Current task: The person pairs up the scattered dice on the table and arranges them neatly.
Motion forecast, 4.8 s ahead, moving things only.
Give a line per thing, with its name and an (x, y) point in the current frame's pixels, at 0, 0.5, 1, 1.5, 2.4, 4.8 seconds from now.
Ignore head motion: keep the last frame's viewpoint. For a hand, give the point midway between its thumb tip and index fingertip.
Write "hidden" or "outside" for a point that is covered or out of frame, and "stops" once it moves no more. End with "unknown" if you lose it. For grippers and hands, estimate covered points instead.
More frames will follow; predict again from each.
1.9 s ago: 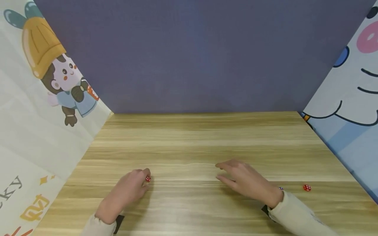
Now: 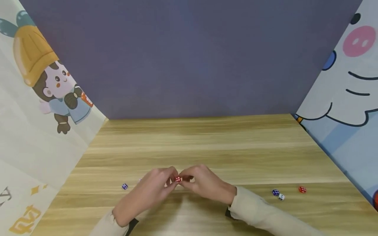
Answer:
red die: (178, 179) (199, 178) (204, 186) stops
left hand: (179, 184) (201, 182) (205, 188) (208, 191) stops
right hand: (178, 184) (202, 182) (213, 190) (210, 192) (212, 188) unknown

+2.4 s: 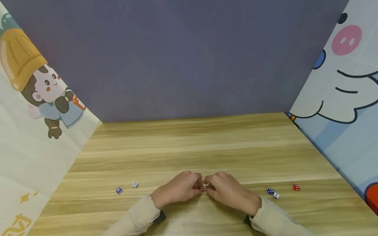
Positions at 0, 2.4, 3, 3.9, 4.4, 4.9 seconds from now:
red die: (296, 187) hidden (295, 181) (286, 176) (282, 175) (274, 170)

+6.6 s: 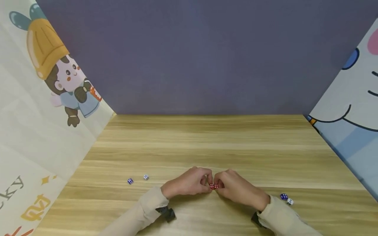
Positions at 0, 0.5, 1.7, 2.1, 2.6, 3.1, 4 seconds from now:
red die: (212, 186) (212, 187) (211, 195) stops
red die: (216, 186) (217, 188) (215, 195) stops
left hand: (213, 190) (212, 192) (211, 199) stops
right hand: (218, 190) (217, 192) (216, 200) (216, 201) (216, 201) (225, 196) (276, 190)

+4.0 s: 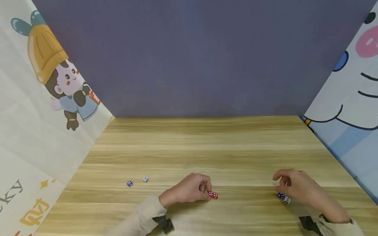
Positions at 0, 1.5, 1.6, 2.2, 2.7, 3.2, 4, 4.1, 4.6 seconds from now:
blue die: (281, 195) (280, 189) (279, 188) (278, 183) (277, 182) (270, 177) (236, 171) (234, 172) (219, 177)
right hand: (276, 188) (282, 192) (282, 191) (281, 187) (279, 186) (272, 182) (240, 175) (237, 175) (223, 180)

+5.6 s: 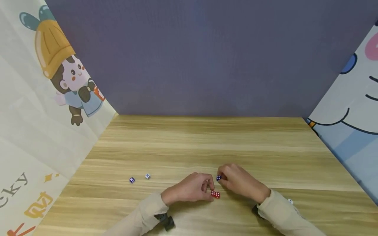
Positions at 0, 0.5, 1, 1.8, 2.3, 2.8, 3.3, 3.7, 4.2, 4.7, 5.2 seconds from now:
blue die: (132, 180) (132, 180) (132, 180) (132, 180) (132, 180) (130, 182) (130, 183) (130, 184) (131, 184) (134, 184) (149, 176)
left hand: (215, 197) (215, 197) (215, 191) (169, 176) (139, 177) (133, 185) (132, 188) (131, 189) (131, 190) (135, 189) (150, 181)

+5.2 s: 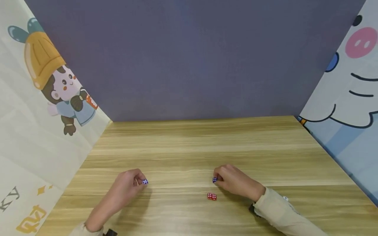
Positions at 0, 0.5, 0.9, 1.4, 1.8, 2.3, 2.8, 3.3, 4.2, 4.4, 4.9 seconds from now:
blue die: (145, 182) (172, 171) (188, 171) (209, 181) stops
left hand: (146, 186) (172, 176) (190, 175) (210, 184) stops
right hand: (217, 185) (217, 185) (217, 185) (218, 184) (219, 184) (217, 184) (217, 184) (218, 184) (240, 186) (250, 188) (276, 194)

